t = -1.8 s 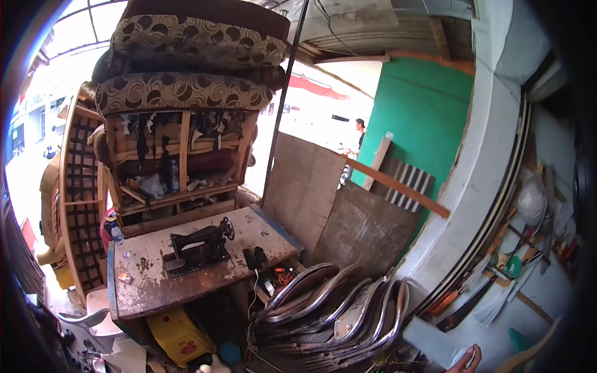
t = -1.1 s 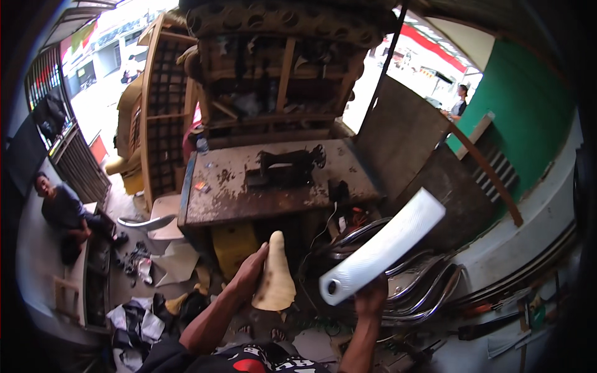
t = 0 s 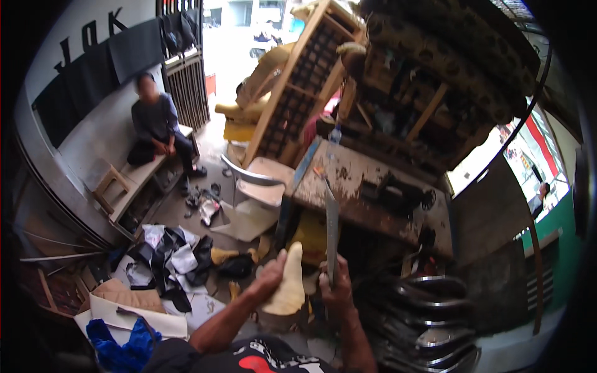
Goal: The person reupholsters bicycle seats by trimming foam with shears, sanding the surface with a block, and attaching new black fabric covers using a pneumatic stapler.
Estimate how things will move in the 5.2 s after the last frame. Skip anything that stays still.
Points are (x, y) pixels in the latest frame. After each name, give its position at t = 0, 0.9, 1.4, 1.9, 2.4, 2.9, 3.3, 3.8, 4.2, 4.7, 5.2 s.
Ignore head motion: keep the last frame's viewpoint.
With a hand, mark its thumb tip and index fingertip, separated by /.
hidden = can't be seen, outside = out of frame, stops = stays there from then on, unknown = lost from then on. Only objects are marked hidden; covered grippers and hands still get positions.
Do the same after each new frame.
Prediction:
pale foam-padded bicycle saddle: (289, 284) (301, 309) (294, 300) (305, 270) (301, 308) (302, 263) (309, 313) (301, 303) (294, 309) (293, 282) (271, 302)
long flat metal sanding plate: (331, 233) (279, 292) (329, 263) (283, 299) (309, 287) (304, 286) (279, 286) (333, 249) (308, 270) (276, 314) (298, 274)
left hand: (282, 259)/(292, 271) (302, 270)/(307, 273) (303, 270)/(305, 267) (299, 266)/(305, 272) (303, 255)/(315, 270) (296, 256)/(301, 266) (305, 265)/(304, 270) (296, 272)/(301, 278) (285, 293)/(287, 282) (276, 267)/(290, 275) (255, 260)/(271, 268)
right hand: (321, 279)/(325, 258) (334, 293)/(319, 287) (352, 278)/(349, 265) (338, 294)/(328, 288) (343, 291)/(339, 280) (341, 298)/(337, 286) (341, 294)/(325, 286) (354, 280)/(351, 259) (332, 293)/(329, 280) (329, 306)/(315, 301) (329, 288)/(323, 277)

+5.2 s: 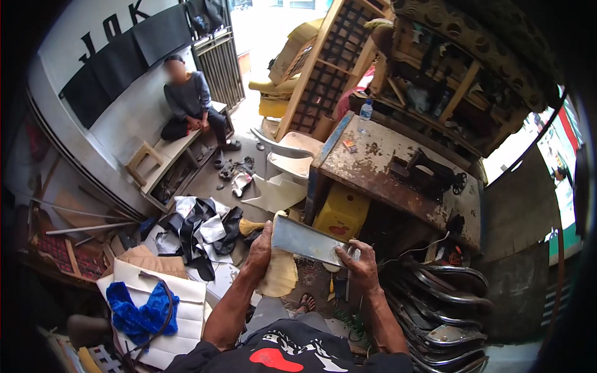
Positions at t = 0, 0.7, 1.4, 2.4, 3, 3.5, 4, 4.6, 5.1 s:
pale foam-padded bicycle saddle: (280, 268) (250, 255) (270, 248) (275, 254) (280, 259) (282, 260) (280, 258) (287, 262) (290, 263)
long flat metal sanding plate: (310, 242) (301, 239) (286, 280) stops
left hand: (268, 223)/(285, 233) (232, 235)/(246, 239) (258, 241)/(265, 242) (263, 245)/(270, 241) (271, 249)/(279, 249) (274, 250)/(282, 250) (270, 250)/(278, 247) (281, 254)/(287, 250) (284, 256)/(290, 254)
right hand: (340, 260)/(334, 247) (323, 265)/(313, 248) (306, 275)/(307, 270) (293, 272)/(298, 261) (292, 276)/(295, 264) (293, 276)/(296, 267) (293, 275)/(299, 264) stops

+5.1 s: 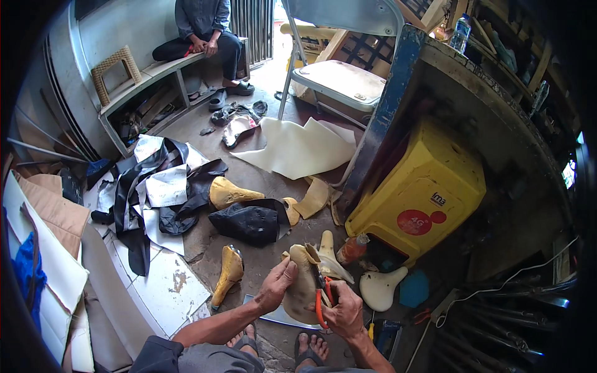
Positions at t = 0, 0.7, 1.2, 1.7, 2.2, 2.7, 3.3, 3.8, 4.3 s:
pale foam-padded bicycle saddle: (302, 284) (298, 271) (307, 284) (262, 245) (252, 241) (241, 236) (269, 229) (275, 230) (279, 233)
long flat metal sanding plate: (281, 318) (281, 318) (281, 318) (281, 318) (277, 310) (290, 288) (259, 251) (266, 257) (266, 254)
orange-handled shears: (323, 295) (335, 293) (331, 275) (346, 317) (357, 318) stops
left hand: (292, 263)/(307, 261) (276, 246)/(292, 243) (301, 293)/(298, 266) (244, 238)/(260, 239) (236, 229)/(254, 226) (222, 229)/(239, 228) (258, 244)/(270, 240) (254, 245)/(269, 243) (276, 258)/(280, 249)
right hand: (307, 305)/(328, 285) (316, 294)/(332, 277) (319, 287)/(328, 267) (347, 320)/(353, 308) (307, 323)/(294, 309) (307, 326)/(310, 296) (303, 283)/(287, 267) (311, 280)/(297, 265) (308, 279)/(297, 269)

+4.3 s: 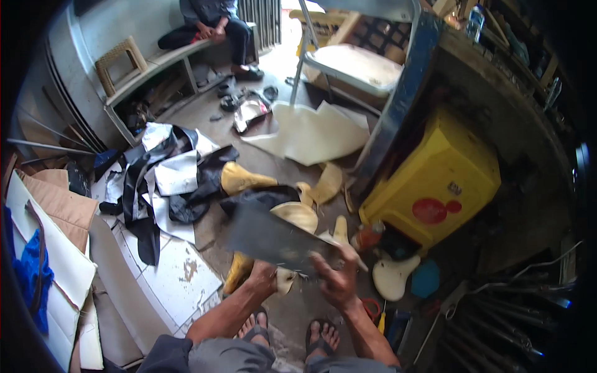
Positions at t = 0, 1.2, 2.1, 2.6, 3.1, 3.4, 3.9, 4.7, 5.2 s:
pale foam-padded bicycle saddle: (295, 220) (287, 254) (283, 222) (269, 207) (288, 219) (293, 219) (273, 257) (264, 218) (260, 246)
long flat metal sanding plate: (282, 242) (303, 228) (279, 256) (296, 241) (278, 243) (275, 239) (285, 225) (252, 265) (290, 230)
left hand: (292, 246)/(295, 237) (274, 229)/(294, 231) (263, 225)/(293, 230) (249, 221)/(270, 219) (264, 230)/(283, 228) (275, 234)/(287, 234) (253, 224)/(281, 225) (240, 218)/(268, 220) (242, 218)/(268, 218)
right hand: (323, 267)/(312, 257) (330, 253)/(320, 241) (319, 270)/(306, 259) (320, 268)/(311, 259) (327, 259)/(316, 248) (330, 257)/(319, 246) (315, 262)/(306, 249) (310, 270)/(297, 261) (322, 261)/(309, 250)

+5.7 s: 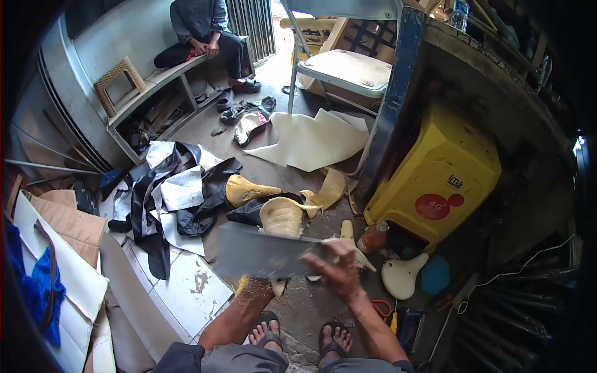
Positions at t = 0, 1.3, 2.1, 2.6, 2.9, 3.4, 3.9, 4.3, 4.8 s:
pale foam-padded bicycle saddle: (281, 221) (257, 224) (251, 215) (246, 215) (250, 213) (244, 214) (248, 227) (247, 224) (260, 223)
long flat metal sanding plate: (271, 254) (270, 267) (294, 229) (291, 242) (301, 237) (285, 238) (308, 232) (332, 229) (303, 292)
left hand: (272, 240)/(284, 231) (237, 230)/(261, 229) (254, 230)/(261, 222) (255, 231)/(261, 222) (260, 234)/(265, 220) (245, 229)/(258, 221) (260, 231)/(263, 223) (244, 227)/(249, 220) (257, 233)/(266, 218)
right hand: (327, 264)/(314, 253) (325, 281)/(309, 270) (342, 272)/(327, 250) (335, 273)/(319, 256) (342, 273)/(329, 253) (338, 276)/(325, 256) (341, 269)/(331, 248) (343, 278)/(339, 255) (322, 255)/(326, 233)

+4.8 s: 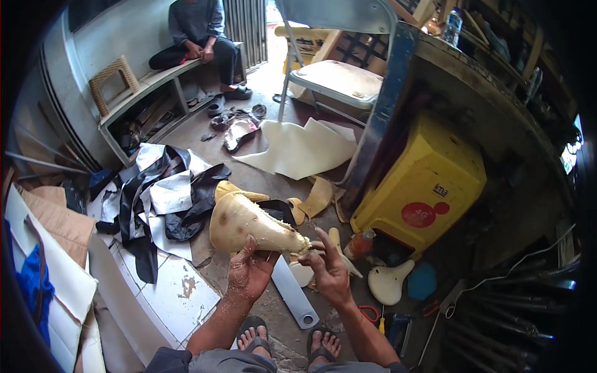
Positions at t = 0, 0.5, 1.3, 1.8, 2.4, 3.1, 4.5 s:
pale foam-padded bicycle saddle: (250, 228) (247, 226) (270, 251) (280, 259) (291, 263) (278, 254) (285, 249)
left hand: (247, 238)/(255, 224) (242, 236)/(252, 221) (242, 233)/(269, 228) (255, 239)/(279, 233) (270, 242)/(294, 242) (257, 238)/(276, 234) (262, 249)/(282, 239)
right hand: (311, 261)/(314, 239) (307, 255)/(301, 255) (307, 255)/(298, 262) (316, 250)/(306, 258) (320, 253)/(314, 258) (326, 250)/(324, 252) (296, 301)/(298, 284)

